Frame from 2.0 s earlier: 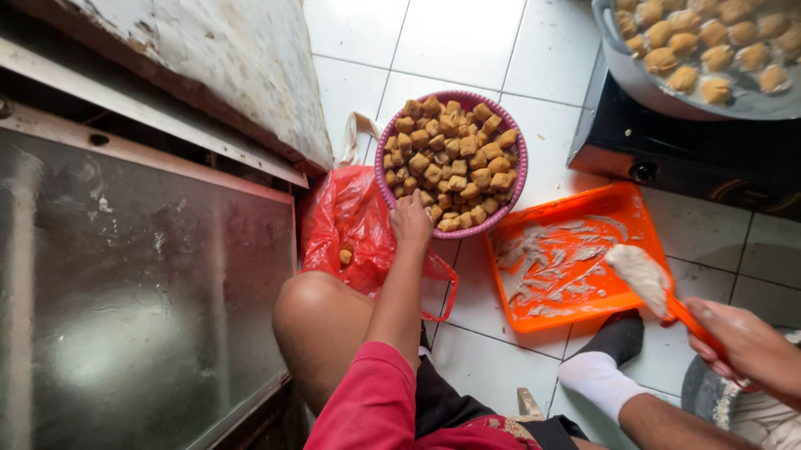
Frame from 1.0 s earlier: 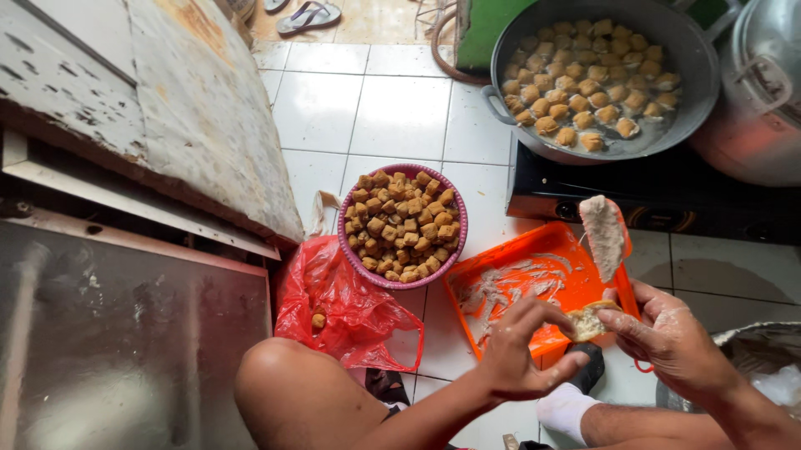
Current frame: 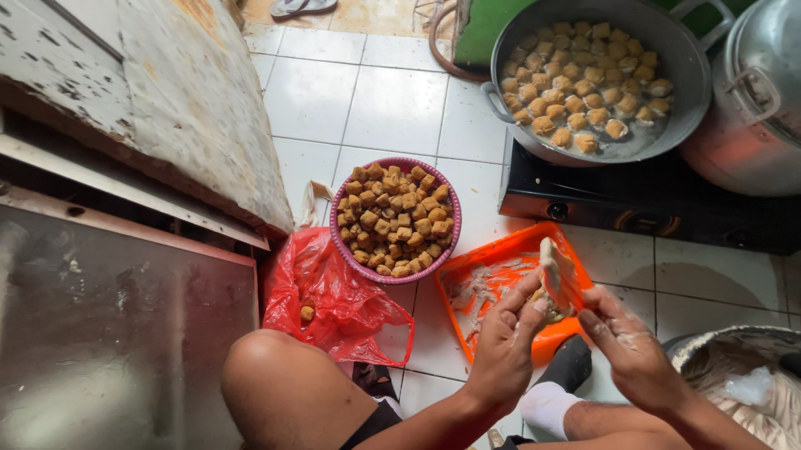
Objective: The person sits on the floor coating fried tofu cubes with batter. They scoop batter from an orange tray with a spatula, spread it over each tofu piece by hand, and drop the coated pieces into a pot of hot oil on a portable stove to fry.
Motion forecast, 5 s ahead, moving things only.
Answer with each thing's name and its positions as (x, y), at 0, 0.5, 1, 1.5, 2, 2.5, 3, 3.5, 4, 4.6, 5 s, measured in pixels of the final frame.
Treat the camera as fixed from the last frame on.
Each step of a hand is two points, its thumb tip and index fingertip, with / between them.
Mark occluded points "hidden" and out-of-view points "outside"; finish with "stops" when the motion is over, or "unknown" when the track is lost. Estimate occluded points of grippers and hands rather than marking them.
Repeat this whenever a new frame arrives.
orange plastic spatula: (569, 290) (578, 282) (575, 296) (555, 301) (607, 298) (664, 291) (631, 273) (541, 308) (480, 342) (513, 299) (640, 305)
fried tofu cube: (547, 304) (514, 277) (514, 288) (492, 290) (486, 291) (585, 147) stops
left hand: (544, 302)/(552, 269) (515, 303)/(510, 251) (524, 306)/(511, 270) (507, 280)/(503, 265) (488, 297)/(490, 291) (538, 192)/(516, 177) (450, 331)/(447, 324) (457, 347)/(450, 324) (473, 345)/(469, 328) (461, 319)/(463, 310) (350, 256)/(343, 244)
right hand: (586, 316)/(567, 309) (606, 305)/(609, 289) (606, 325)/(620, 304) (581, 334)/(582, 318) (638, 323)/(602, 335) (691, 318)/(645, 327) (632, 305)/(615, 298) (538, 313)/(536, 289) (484, 348)/(475, 329) (517, 312)/(509, 308) (646, 343)/(645, 326)

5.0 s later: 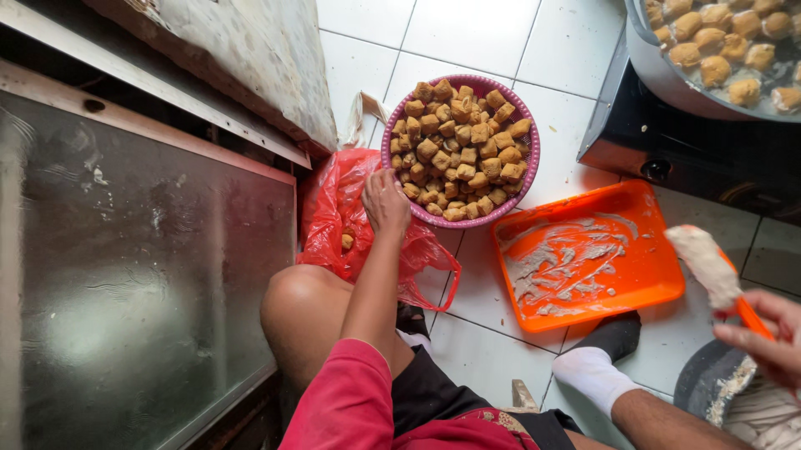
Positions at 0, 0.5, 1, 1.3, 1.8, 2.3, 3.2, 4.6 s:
orange plastic spatula: (726, 290) (719, 324) (688, 261) (681, 280) (726, 268) (688, 282) (713, 277) (661, 292)
fried tofu cube: hidden hidden (617, 262) (661, 329) (657, 312) (649, 255) (675, 255) (642, 272)
left hand: (397, 183)/(391, 169) (426, 175)/(427, 149) (590, 269)/(600, 261) (645, 344)/(646, 339) (655, 318)/(665, 300) (645, 249)/(630, 242) (649, 260)/(670, 214) (625, 268)/(681, 214)
right hand: (720, 332)/(723, 313) (709, 365)/(707, 348) (652, 309)/(662, 280) (644, 330)/(653, 307) (680, 301)/(674, 307) (712, 311)/(668, 304) (748, 322)/(748, 296) (704, 342)/(703, 318)

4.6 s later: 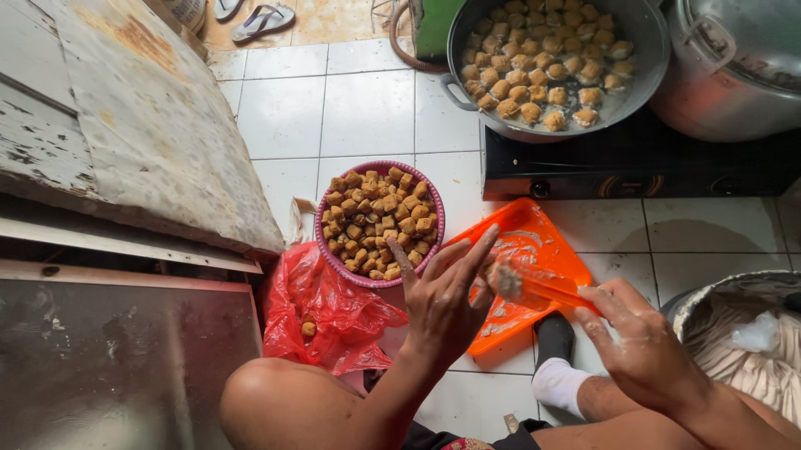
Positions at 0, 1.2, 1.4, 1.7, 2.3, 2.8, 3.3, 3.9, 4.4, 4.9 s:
orange plastic spatula: (544, 288) (659, 255) (666, 263) (684, 281) (664, 274) (602, 261) (594, 269) (603, 268) (594, 269) (576, 276)
fried tofu cube: (488, 275) (505, 108) hidden hidden hidden hidden hidden hidden hidden hidden
fried tofu cube: hidden hidden hidden hidden hidden (517, 278) (559, 325) (558, 318) (520, 289) (561, 301)
left hand: (492, 277)/(491, 226) (489, 159)/(487, 150) (422, 215)/(431, 211) (347, 259)/(347, 252) (362, 247)/(358, 240) (522, 287)/(508, 276) (555, 338)/(553, 306) (552, 321)/(557, 314) (518, 283)/(521, 291) (545, 302)/(559, 288)
right hand: (586, 317)/(582, 298) (680, 275)/(641, 303) (691, 281)/(649, 308) (708, 292)/(664, 319) (683, 290)/(648, 313) (581, 318)/(590, 312) (576, 326)/(576, 309) (574, 325)/(583, 302) (593, 305)/(583, 304) (592, 304)/(578, 296)

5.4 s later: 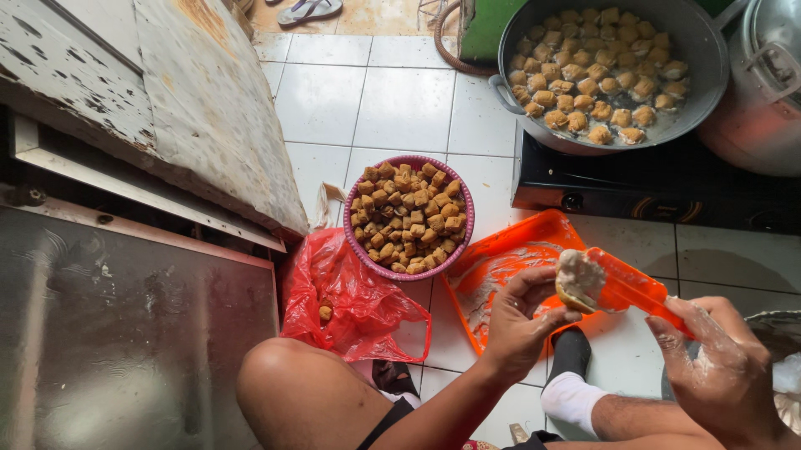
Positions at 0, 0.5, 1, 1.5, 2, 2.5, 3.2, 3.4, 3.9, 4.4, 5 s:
orange plastic spatula: (638, 291) (631, 284) (595, 293) (666, 290) (647, 274) (566, 301) (491, 359) (493, 356) (552, 283) (630, 295) (657, 299)
fried tofu cube: (577, 284) (529, 256) (525, 278) (564, 158) hidden hidden hidden hidden hidden hidden hidden
left hand: (577, 315)/(565, 269) (531, 262)/(524, 236) (526, 290)/(526, 276) (548, 205)/(548, 194) (462, 307)/(460, 303) (472, 356)/(469, 347) (471, 355)/(473, 339) (472, 355)/(472, 340) (483, 315)/(491, 322) (377, 261)/(367, 243) (403, 258)/(394, 253)
right hand: (652, 324)/(668, 303) (644, 312)/(653, 294) (627, 330)/(609, 324) (677, 319)/(641, 317) (657, 305)/(637, 306) (563, 302)/(573, 295) (489, 351)/(493, 354) (492, 347)/(493, 367) (561, 299)/(559, 291) (657, 331)/(642, 326) (661, 335)/(655, 330)

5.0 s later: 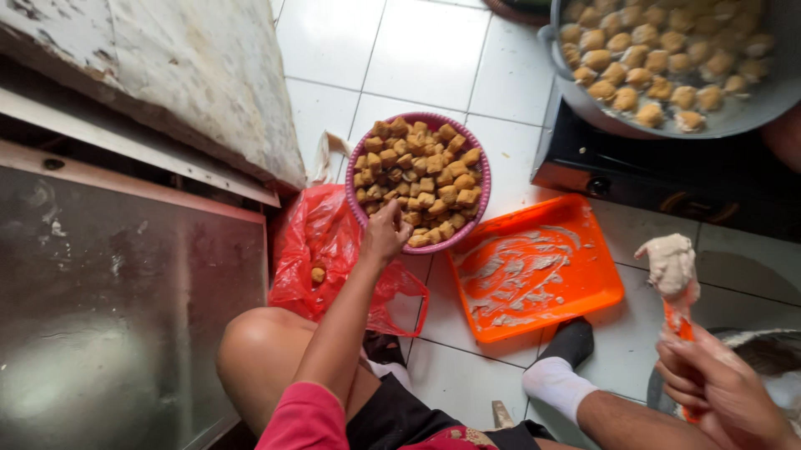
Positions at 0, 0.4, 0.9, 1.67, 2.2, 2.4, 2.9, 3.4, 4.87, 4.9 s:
orange plastic spatula: (676, 304) (671, 298) (672, 298) (653, 299) (686, 309) (668, 302) (702, 302) (760, 304) (528, 324) (529, 323)
fried tofu cube: hidden (596, 318) (611, 344) (616, 273) (606, 278) (578, 266) (441, 272) (622, 93) hidden hidden
left hand: (406, 223)/(397, 217) (595, 313)/(594, 305) (603, 327)/(609, 337) (604, 282)/(601, 239) (614, 305)/(615, 251) (600, 286)/(585, 251) (457, 267)/(447, 266) (590, 143)/(547, 118) (395, 231)/(362, 211) (395, 233)/(362, 212)
right hand: (673, 342)/(666, 335) (622, 348)/(639, 344) (630, 344)/(627, 337) (666, 333)/(655, 316) (690, 343)/(718, 324) (680, 337)/(700, 319) (721, 332)/(667, 341) (775, 335)/(718, 347) (526, 323)/(527, 321) (527, 326)/(529, 324)

